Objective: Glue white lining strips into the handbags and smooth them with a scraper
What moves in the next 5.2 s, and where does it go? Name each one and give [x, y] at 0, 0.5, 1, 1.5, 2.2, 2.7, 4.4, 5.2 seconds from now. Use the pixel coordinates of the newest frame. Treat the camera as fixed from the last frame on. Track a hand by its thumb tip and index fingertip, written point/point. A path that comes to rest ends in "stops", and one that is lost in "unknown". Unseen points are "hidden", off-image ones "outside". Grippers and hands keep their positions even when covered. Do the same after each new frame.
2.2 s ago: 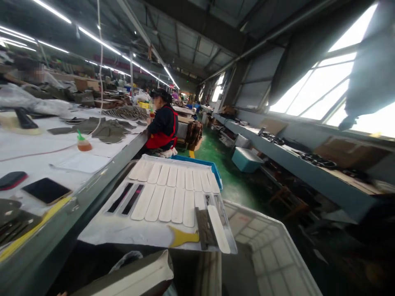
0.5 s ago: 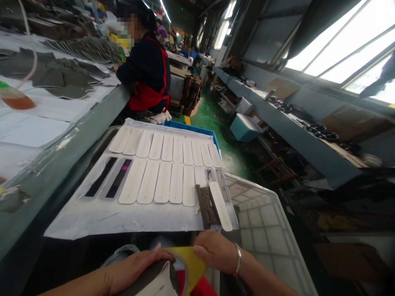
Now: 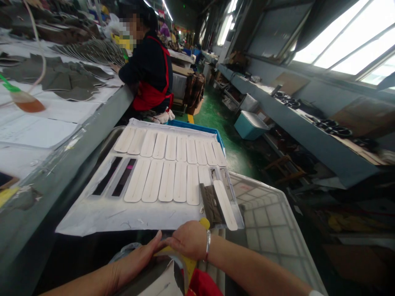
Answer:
yellow plastic scraper: [190, 257] [188, 266] [184, 259] [182, 268] [182, 287] [189, 257] outside outside
olive handbag with white lining strips: [155, 284] [151, 289] outside outside outside outside outside outside
right hand: [166, 240]/[178, 243] [167, 242]/[177, 250] [157, 242]/[168, 246] [160, 243]/[167, 246] [158, 261]/[163, 260] [164, 246]/[173, 238] outside outside

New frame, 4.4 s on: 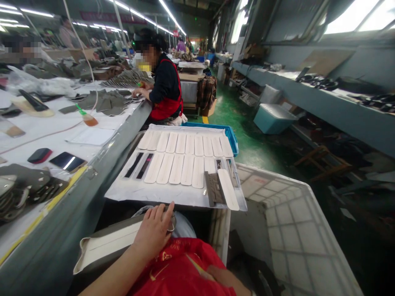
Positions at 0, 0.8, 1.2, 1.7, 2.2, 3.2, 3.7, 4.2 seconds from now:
yellow plastic scraper: [201, 270] [184, 235] [178, 231] [174, 229] [192, 223] [166, 189] [178, 207] [164, 209]
olive handbag with white lining strips: [117, 243] [116, 244] [115, 240] [115, 237] [113, 245] [112, 240] [108, 244] [101, 251]
left hand: [167, 228]/[173, 204] [159, 226]/[171, 202] [160, 239]/[171, 208] [167, 246]/[169, 206] [160, 241]/[163, 209] [166, 233]/[165, 210] [164, 234]/[165, 211] [145, 240]/[148, 211]
right hand: [199, 276]/[209, 286] [173, 231]/[177, 237] [170, 224]/[171, 234] [167, 222]/[165, 225] [182, 217]/[184, 220] [162, 189]/[165, 190] [172, 203]/[172, 199] [160, 203]/[158, 209]

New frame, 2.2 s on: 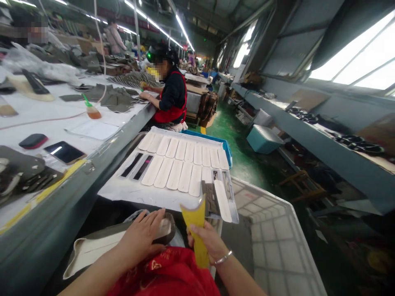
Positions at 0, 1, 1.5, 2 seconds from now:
yellow plastic scraper: [197, 229] [173, 194] [184, 213] [172, 214]
olive handbag with white lining strips: [114, 247] [113, 241] [108, 245] [102, 251]
left hand: [162, 246]/[167, 213] [169, 238]/[167, 215] [166, 239]/[167, 216] [150, 243]/[153, 214]
right hand: [188, 223]/[188, 226] [170, 194]/[171, 195] [179, 208]/[178, 204] [171, 207]/[166, 213]

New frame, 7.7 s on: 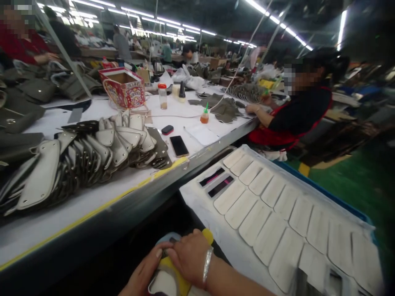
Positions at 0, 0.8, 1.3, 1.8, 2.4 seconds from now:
yellow plastic scraper: [182, 271] [177, 266] [212, 294] outside outside
olive handbag with white lining strips: hidden [172, 281] outside outside outside
right hand: [167, 251]/[175, 251] [163, 241]/[174, 246] [208, 269]/[213, 279] outside outside

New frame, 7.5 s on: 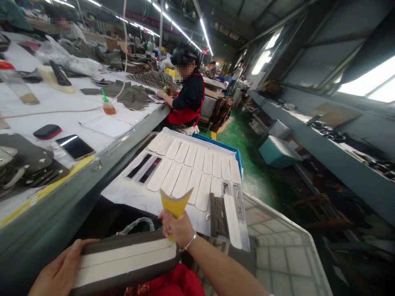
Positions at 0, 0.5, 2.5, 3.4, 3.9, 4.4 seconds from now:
yellow plastic scraper: [175, 210] [160, 233] [158, 207] [85, 242] [97, 234] [99, 254]
olive handbag with white lining strips: hidden [119, 262] hidden [107, 254] [115, 250] [119, 267]
right hand: [163, 209]/[161, 217] [158, 228]/[161, 231] [154, 208]/[156, 217] [86, 240]/[104, 229] [88, 232]/[108, 228] [88, 243]/[107, 240]

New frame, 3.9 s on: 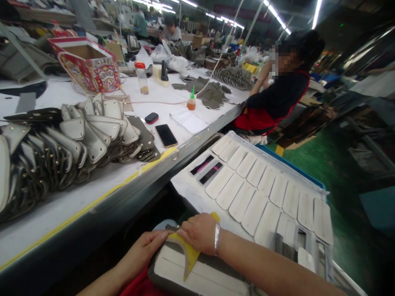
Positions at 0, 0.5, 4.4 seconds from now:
yellow plastic scraper: [192, 248] [195, 276] [98, 197]
olive handbag with white lining strips: [201, 273] [200, 292] outside
left hand: [169, 233]/[179, 234] [169, 244]/[177, 236] [163, 258]/[148, 273]
right hand: [178, 233]/[187, 233] [180, 248]/[185, 246] unknown

